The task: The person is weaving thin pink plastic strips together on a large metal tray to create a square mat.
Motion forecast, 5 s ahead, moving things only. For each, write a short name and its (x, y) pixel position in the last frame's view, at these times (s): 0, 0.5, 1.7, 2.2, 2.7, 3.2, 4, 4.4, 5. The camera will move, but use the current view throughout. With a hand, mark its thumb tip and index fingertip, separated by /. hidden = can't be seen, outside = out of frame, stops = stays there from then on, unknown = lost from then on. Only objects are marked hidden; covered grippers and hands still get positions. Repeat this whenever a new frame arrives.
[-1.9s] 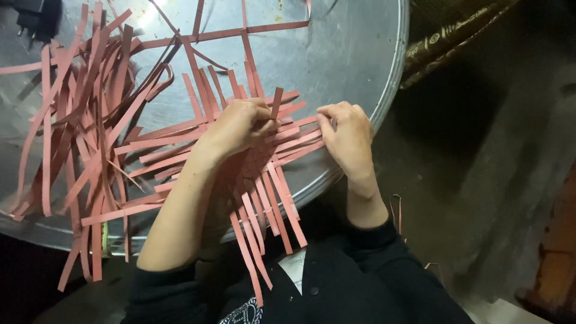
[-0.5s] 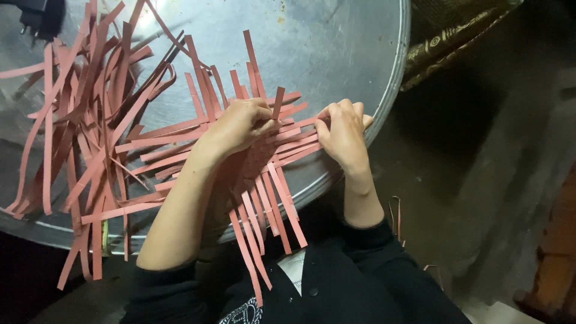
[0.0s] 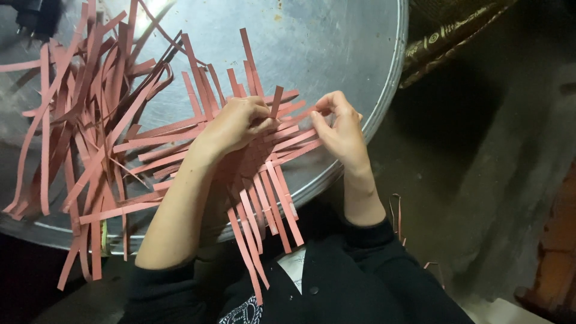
left hand: (273, 121)/(264, 133) (267, 129)/(272, 131) (270, 133)/(272, 129) (270, 123)/(265, 132) (267, 125)/(273, 130) (259, 123)/(270, 117) (271, 148)/(268, 144) (272, 141)/(267, 144) (272, 136)/(270, 143)
right hand: (313, 115)/(317, 108) (278, 133)/(287, 121) (288, 146)/(291, 132) (269, 154)/(266, 151) (268, 159)/(267, 151) (267, 161)/(270, 154) (277, 151)/(279, 145) (313, 129)/(320, 127) (314, 138)/(322, 119)

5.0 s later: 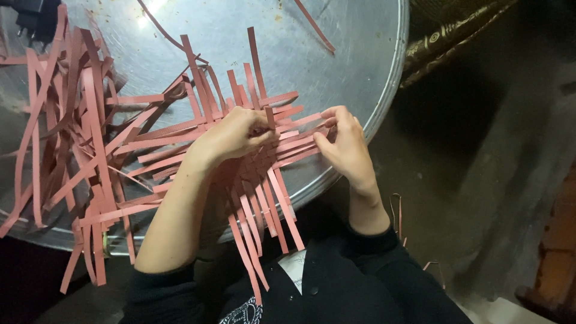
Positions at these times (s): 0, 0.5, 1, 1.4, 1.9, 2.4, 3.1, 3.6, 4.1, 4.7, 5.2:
left hand: (273, 135)/(270, 142) (281, 137)/(277, 142) (278, 147)/(281, 143) (270, 145)/(278, 138) (277, 147)/(273, 148) (280, 145)/(278, 142) (276, 171)/(283, 149) (282, 170)/(288, 152) (262, 149)/(289, 133) (264, 144)/(276, 108) (262, 130)/(280, 95)
right hand: (315, 138)/(322, 119) (316, 131)/(316, 126) (293, 142)/(292, 140) (264, 165)/(259, 170) (280, 137)/(272, 133) (274, 169)/(276, 158) (291, 164)/(291, 160) (297, 164)/(292, 163) (285, 168)/(291, 154) (279, 158)/(288, 136) (290, 157)/(282, 141)

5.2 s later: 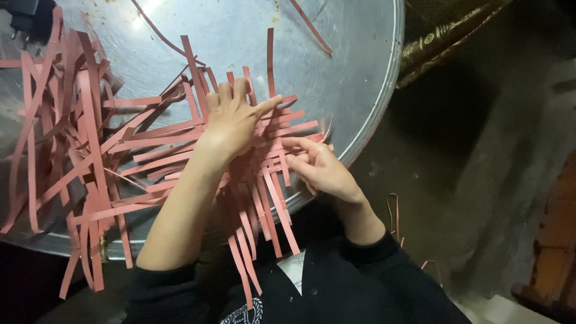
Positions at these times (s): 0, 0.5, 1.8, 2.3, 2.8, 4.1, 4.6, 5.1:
left hand: (260, 131)/(277, 97) (265, 145)/(267, 104) (264, 146)/(258, 105) (276, 150)/(279, 147) (272, 167)/(281, 155) (268, 161)/(284, 153) (272, 160)/(289, 157) (283, 164)/(269, 163)
right hand: (288, 159)/(280, 142) (284, 163)/(275, 143) (290, 162)/(273, 139) (297, 163)/(282, 144) (346, 132)/(345, 125) (318, 144)/(319, 133) (311, 157)/(287, 147) (299, 158)/(281, 156)

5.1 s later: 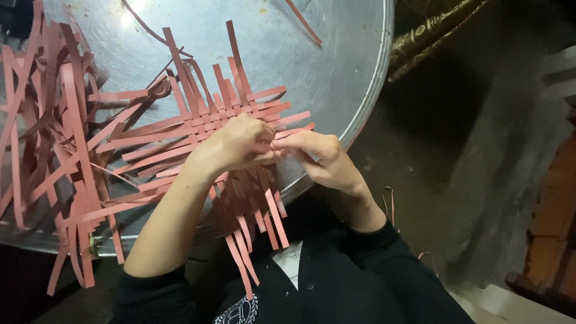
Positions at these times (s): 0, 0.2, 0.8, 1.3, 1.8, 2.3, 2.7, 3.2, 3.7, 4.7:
left hand: (275, 155)/(261, 154) (273, 155)/(260, 157) (265, 156)/(265, 155) (246, 162)/(233, 133) (278, 155)/(242, 90) (279, 160)/(238, 102) (281, 157)/(238, 106) (278, 159)/(234, 109) (281, 158)/(233, 109) (278, 155)/(237, 114)
right hand: (289, 147)/(271, 144) (296, 138)/(279, 126) (277, 166)/(275, 164) (271, 158)/(269, 157) (284, 128)/(272, 116) (285, 125)/(270, 113) (286, 128)/(270, 117) (280, 124)/(265, 119) (278, 122)/(259, 116) (273, 122)/(258, 117)

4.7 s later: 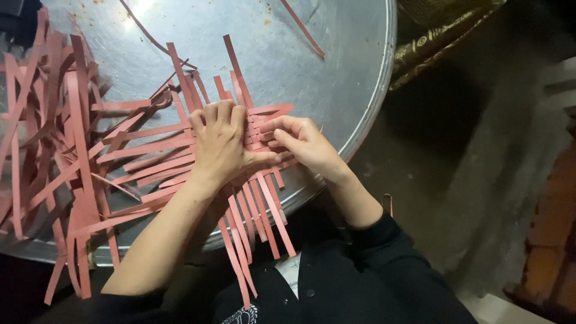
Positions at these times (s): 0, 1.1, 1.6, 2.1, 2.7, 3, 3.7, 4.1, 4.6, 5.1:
left hand: (281, 164)/(241, 123) (283, 157)/(251, 108) (246, 134)/(254, 107) (259, 132)/(253, 106) (269, 141)/(251, 107) (271, 140)/(250, 110) (269, 138)/(249, 109) (266, 136)/(249, 108) (251, 169)/(246, 121) (250, 159)/(232, 118)
right hand: (277, 131)/(262, 126) (286, 127)/(267, 127) (293, 137)/(277, 133) (292, 144)/(273, 137) (299, 157)/(284, 156) (293, 158)/(282, 159) (266, 172)/(264, 167) (260, 170)/(263, 164) (262, 170)/(256, 161) (259, 160)/(256, 154)

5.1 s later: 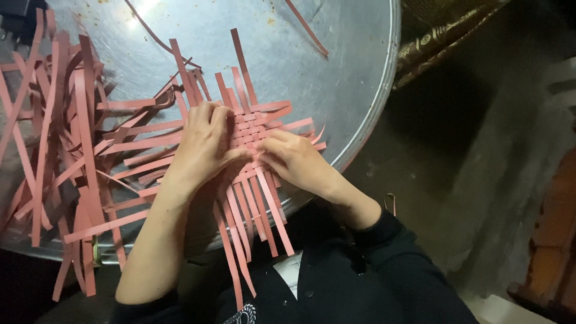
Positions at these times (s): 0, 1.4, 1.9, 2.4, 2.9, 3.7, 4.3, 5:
woven mat of pink plastic strips: (229, 147) (228, 145) (230, 145) (231, 145) (229, 146) (232, 146) (231, 148) (219, 153)
left hand: (250, 157)/(232, 116) (252, 154)/(232, 104) (262, 151)/(234, 101) (262, 154)/(237, 104) (266, 159)/(246, 99) (268, 160)/(251, 105) (265, 155)/(247, 105) (209, 141)/(187, 114)
right hand: (259, 158)/(255, 152) (255, 123)/(250, 105) (273, 128)/(255, 113) (272, 133)/(252, 118) (276, 123)/(255, 110) (282, 125)/(269, 123) (278, 134)/(269, 131) (256, 160)/(234, 117)

